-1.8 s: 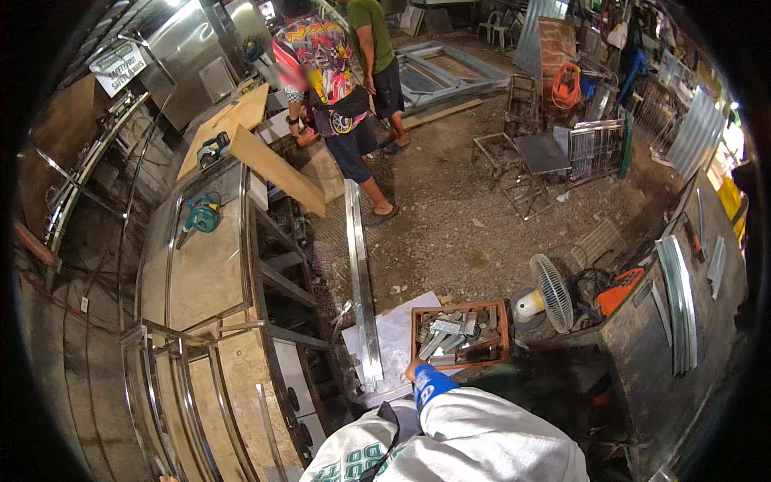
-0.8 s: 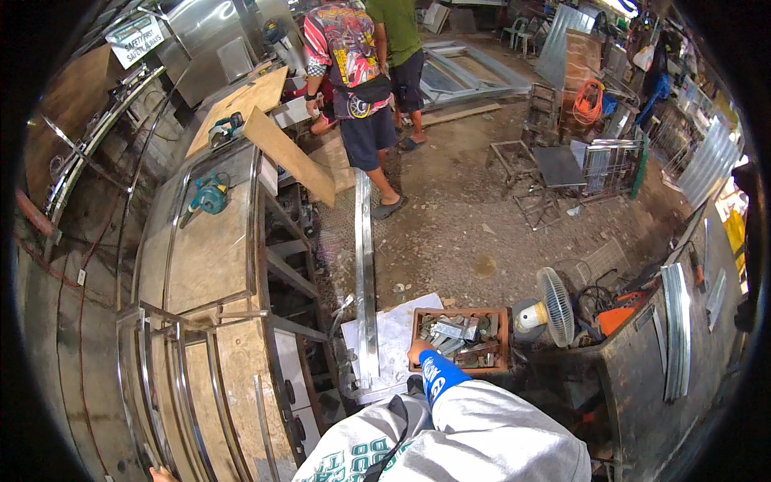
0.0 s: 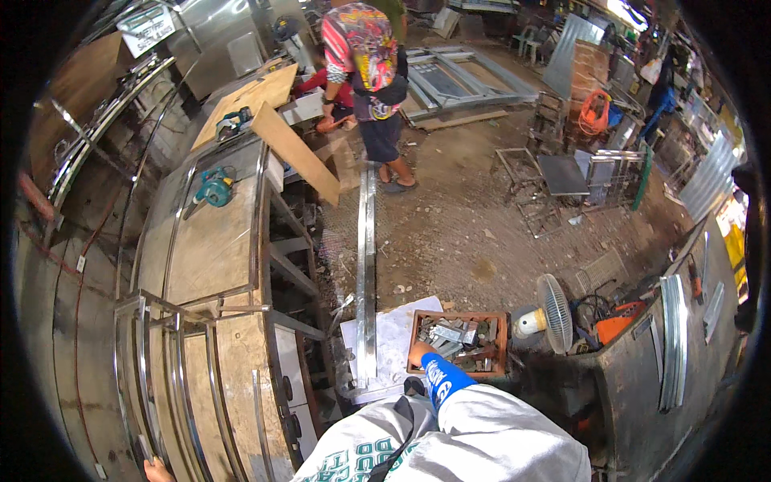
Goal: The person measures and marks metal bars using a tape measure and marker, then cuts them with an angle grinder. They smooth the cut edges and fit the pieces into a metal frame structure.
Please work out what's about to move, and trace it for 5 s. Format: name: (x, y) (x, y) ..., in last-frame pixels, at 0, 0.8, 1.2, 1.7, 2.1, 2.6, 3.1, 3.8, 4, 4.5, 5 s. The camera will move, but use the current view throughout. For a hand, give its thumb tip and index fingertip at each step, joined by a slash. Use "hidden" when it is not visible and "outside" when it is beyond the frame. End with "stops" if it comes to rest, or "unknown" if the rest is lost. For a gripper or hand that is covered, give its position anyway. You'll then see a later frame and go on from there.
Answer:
short square metal tube piece: (146, 448) (153, 454) (150, 445) (142, 434) (142, 427) (138, 431) (140, 437) (140, 434) (139, 433) (131, 430) (223, 434)
left hand: (151, 455)/(143, 457) (154, 455)/(151, 454) (158, 451)/(156, 447) (151, 437)/(153, 441) (152, 428)/(153, 431) (148, 433)/(147, 434) (146, 439)/(146, 440) (146, 437)/(145, 437) (147, 437)/(146, 437) (138, 438)/(135, 436) (213, 433)/(214, 424)
right hand: (409, 355)/(412, 356) outside outside unknown

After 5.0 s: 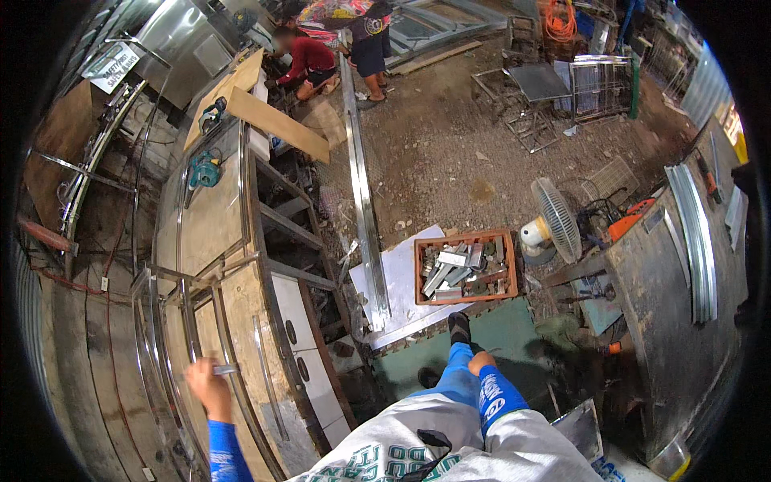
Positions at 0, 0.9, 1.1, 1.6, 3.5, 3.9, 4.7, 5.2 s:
short square metal tube piece: (222, 369) (341, 369) (351, 358) (334, 376) (338, 176) (383, 140) (383, 86) hidden
left hand: (213, 369)/(212, 358) (341, 380)/(333, 380) (350, 368)/(342, 367) (336, 381)/(327, 384) (343, 177)/(341, 183) (390, 136)/(387, 144) (387, 84)/(384, 89) (427, 50)/(428, 55)
right hand: (470, 361)/(474, 360) (471, 323)/(471, 325) (473, 323)/(473, 324) (469, 304)/(470, 306) (512, 180)/(516, 182) (457, 57)/(457, 59) (480, 47)/(480, 50) (459, 32)/(460, 33)

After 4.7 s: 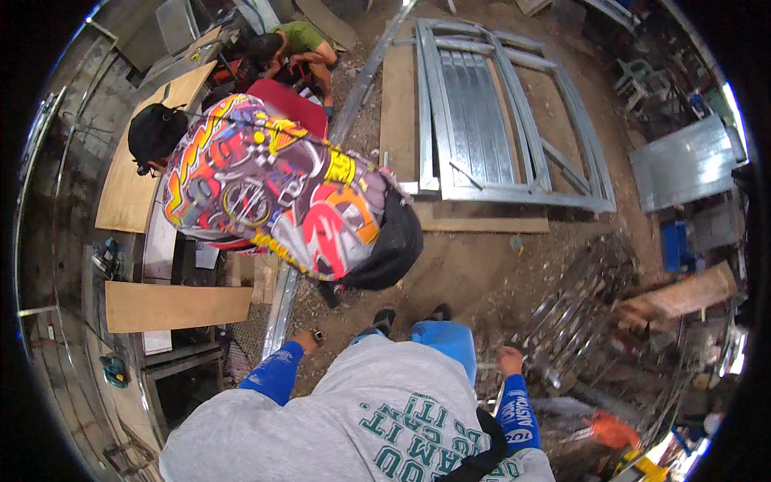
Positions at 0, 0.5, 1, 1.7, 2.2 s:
left hand: (322, 343)/(317, 341) (405, 356)/(394, 373) (437, 321)/(433, 339) (466, 288)/(468, 302) (487, 252)/(489, 262)
right hand: (501, 351)/(498, 350) (523, 240)/(523, 238) (514, 227)/(516, 226) (294, 72)/(286, 54) (462, 159)/(456, 162)

